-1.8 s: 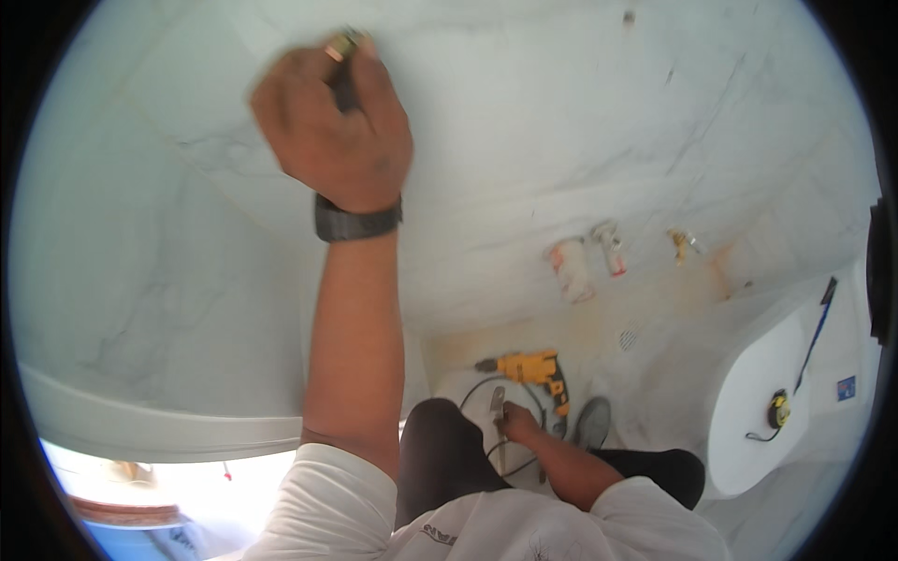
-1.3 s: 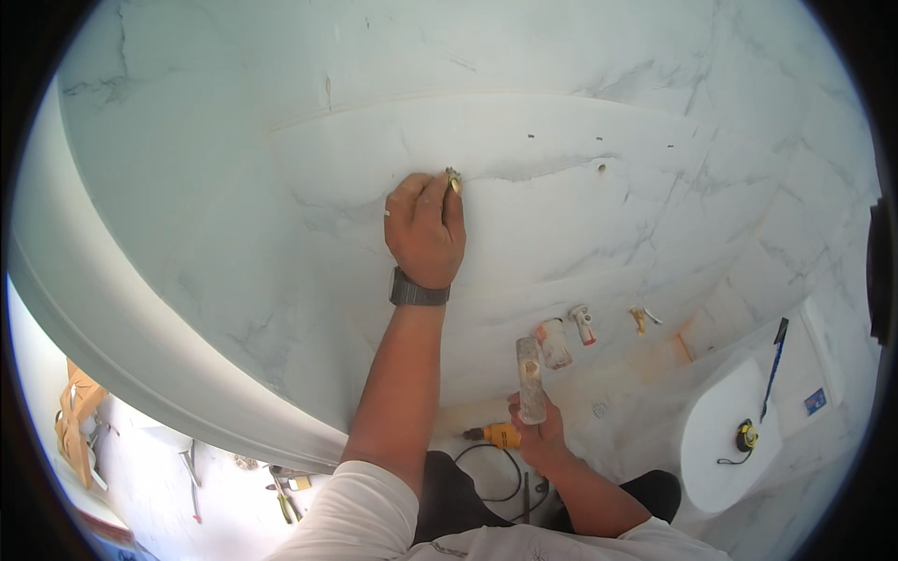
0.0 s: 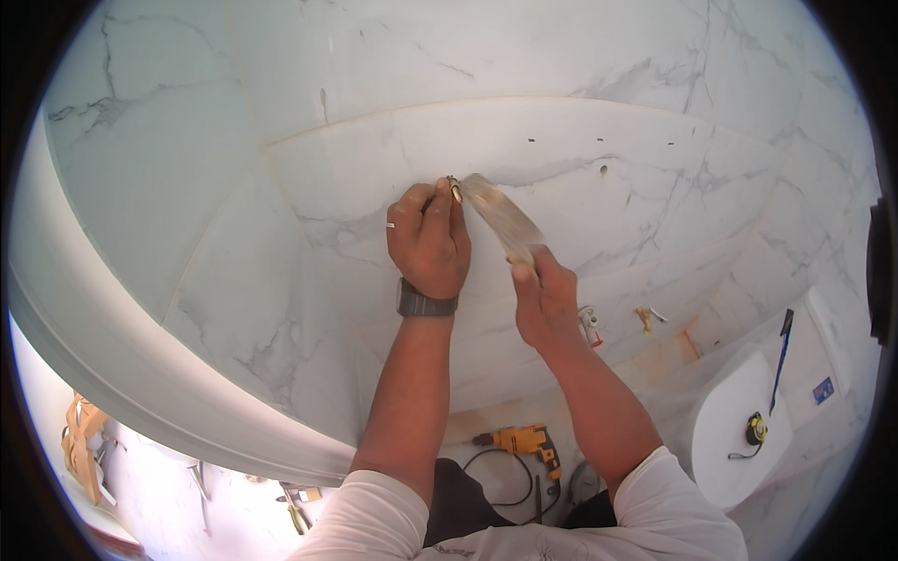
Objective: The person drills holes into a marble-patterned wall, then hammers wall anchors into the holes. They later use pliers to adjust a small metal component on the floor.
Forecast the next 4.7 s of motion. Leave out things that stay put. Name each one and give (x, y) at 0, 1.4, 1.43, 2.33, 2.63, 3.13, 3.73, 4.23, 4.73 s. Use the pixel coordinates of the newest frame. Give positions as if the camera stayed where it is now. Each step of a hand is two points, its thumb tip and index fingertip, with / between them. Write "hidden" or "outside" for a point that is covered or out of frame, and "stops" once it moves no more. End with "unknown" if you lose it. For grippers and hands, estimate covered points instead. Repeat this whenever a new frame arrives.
wooden-handled hammer: (511, 236) (501, 231) (502, 231) (509, 242) (514, 242) (520, 238) (501, 234) (530, 264) (538, 273)
right hand: (516, 258)/(516, 262) (508, 256)/(510, 262) (508, 257)/(510, 262) (504, 259)/(505, 254) (505, 259)/(506, 254) (514, 268)/(510, 260) (504, 262)/(507, 257) (522, 290)/(517, 293) (536, 305)/(526, 306)

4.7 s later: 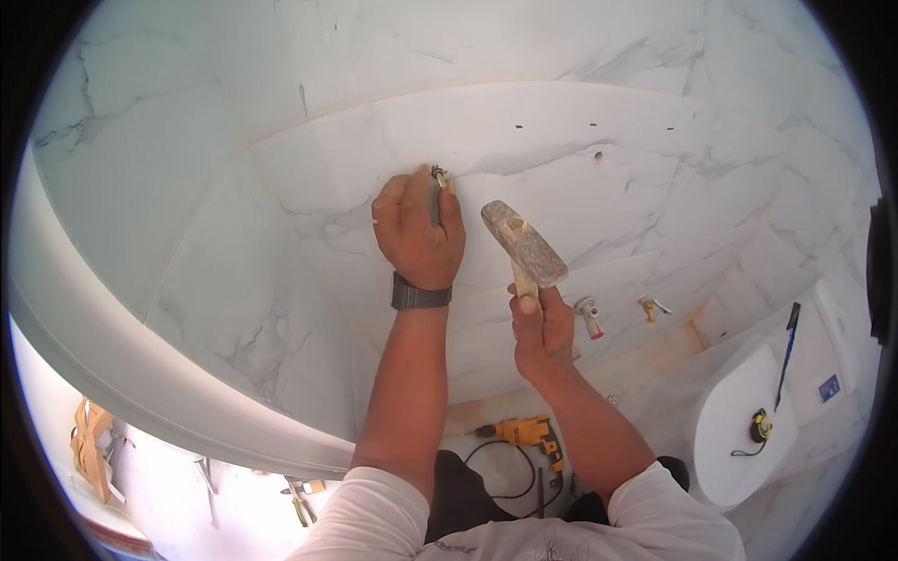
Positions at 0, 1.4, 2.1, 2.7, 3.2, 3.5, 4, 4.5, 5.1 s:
wooden-handled hammer: (525, 261) (657, 420) (591, 383) (551, 390) (545, 397) (471, 516) (457, 495) (479, 479) (475, 474)
steel chisel: (540, 491) (531, 515) (413, 321) (389, 285) (409, 295) (424, 302) (440, 313) (431, 322) (426, 300)
left hand: (442, 185)/(428, 172) (541, 505)/(531, 506) (452, 299)/(448, 283) (407, 223)/(399, 201) (417, 224)/(415, 197) (423, 228)/(420, 198) (419, 228)/(416, 202) (412, 234)/(410, 208) (413, 224)/(409, 199)
right hand: (521, 293)/(515, 294) (646, 411)/(640, 427) (575, 371)/(573, 387) (534, 390)/(535, 406) (535, 421)/(530, 402) (467, 518)/(476, 469) (454, 520)/(473, 468) (480, 503)/(484, 456) (476, 498)/(481, 457)

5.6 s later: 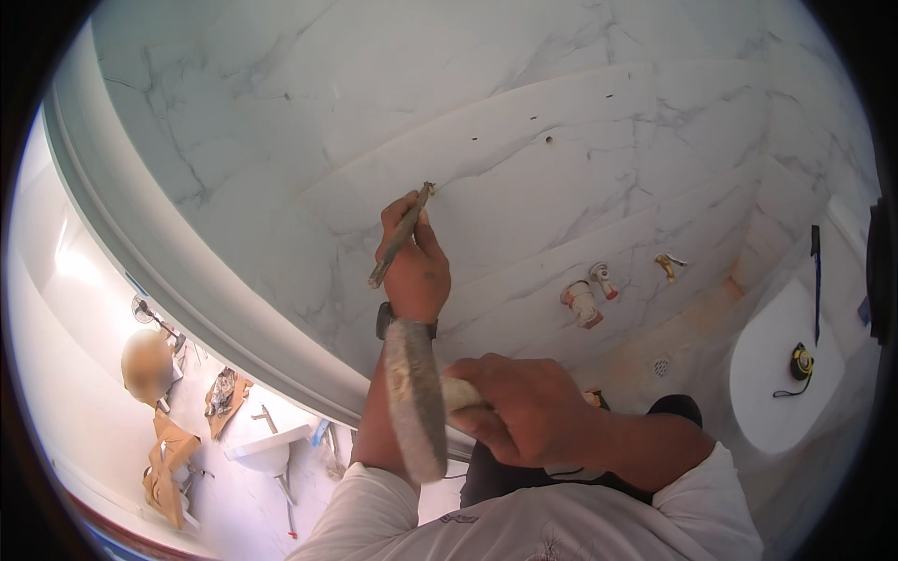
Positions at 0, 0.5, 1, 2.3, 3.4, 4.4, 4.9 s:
wooden-handled hammer: (441, 397) (400, 421) (456, 353) (370, 292) (355, 371) (410, 377) (414, 393)
steel chisel: (400, 237) (408, 236) (420, 230) (399, 209) (400, 220) (397, 234) (408, 232)
right hand: (453, 427)/(453, 373) (425, 422)/(428, 365) (465, 391)/(469, 358) (392, 363)/(410, 315) (395, 420)/(427, 377) (435, 410)/(444, 360) (438, 420)/(438, 367)

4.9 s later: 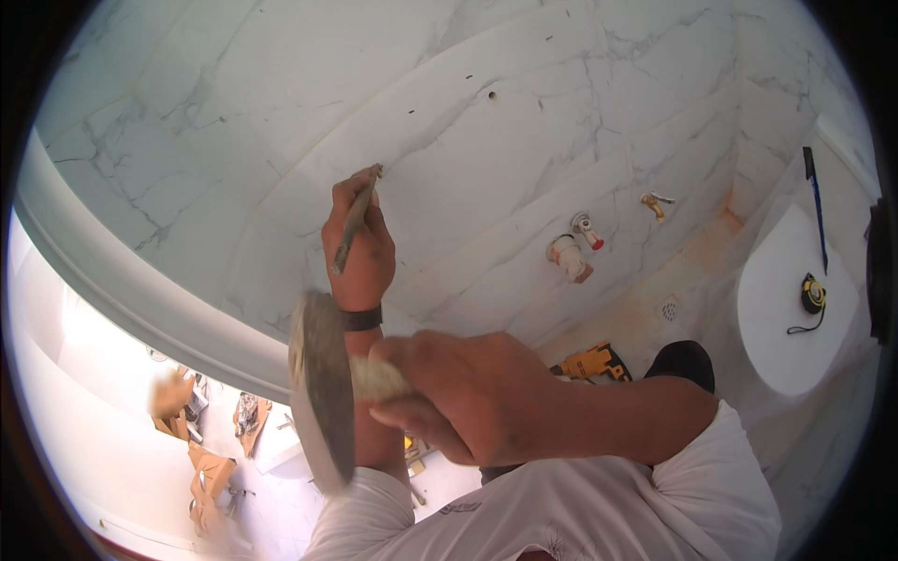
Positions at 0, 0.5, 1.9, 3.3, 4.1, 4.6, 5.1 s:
wooden-handled hammer: (359, 381) (386, 350) (581, 306) (602, 413) (598, 422) stops
steel chisel: (356, 220) (362, 219) (380, 192) hidden hidden hidden hidden
left hand: (370, 192)/(367, 180) (371, 201)/(366, 186) (382, 172)/(379, 178) (487, 463)/(481, 454) (487, 482)/(485, 486) (496, 496)/(487, 495) (493, 518)/(484, 517)
right hand: (386, 407)/(381, 352) (399, 385)/(417, 339) (567, 325)/(573, 324) (604, 428)/(613, 419) (453, 361)/(459, 351) (515, 332)/(521, 311) (653, 341)/(660, 343)

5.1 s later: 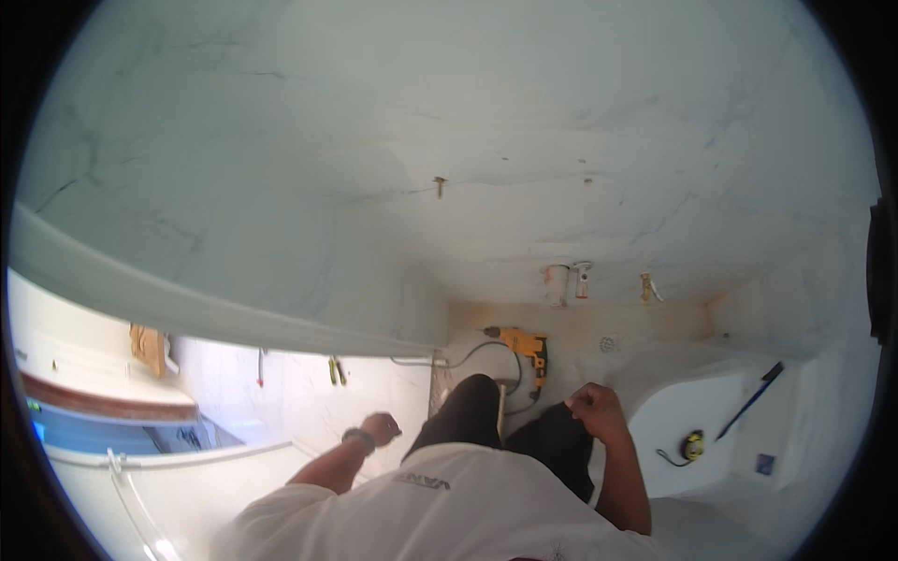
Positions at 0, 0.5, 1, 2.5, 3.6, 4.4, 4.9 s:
left hand: (399, 433)/(392, 429) (328, 465)/(319, 454) (257, 433)/(262, 432) (290, 366)/(297, 366) (306, 376)/(313, 380) (292, 374)/(296, 383) (313, 382)/(318, 391)
right hand: (567, 401)/(572, 403) (536, 403)/(541, 389) (304, 412)/(325, 399) (320, 328)/(325, 328) (303, 370)/(309, 372) (294, 361)/(299, 368) (320, 374)/(324, 380)

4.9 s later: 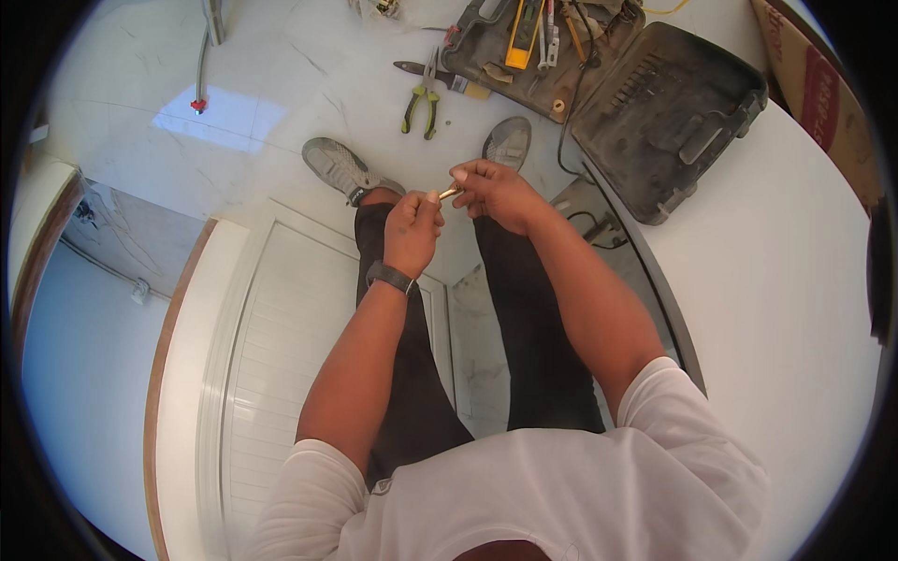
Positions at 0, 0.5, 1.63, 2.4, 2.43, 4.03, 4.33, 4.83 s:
brass anchor bolt: (449, 194) (449, 190) (434, 162) (404, 142) (399, 144) hidden hidden hidden
left hand: (434, 192)/(438, 210) (439, 186)/(439, 203) (430, 165)/(430, 169) (383, 141)/(387, 136) (379, 139)/(383, 134) unknown
right hand: (456, 175)/(459, 187) (454, 179)/(456, 189) (454, 142)/(460, 137) (448, 165)/(454, 163) (447, 161)/(453, 159) unknown

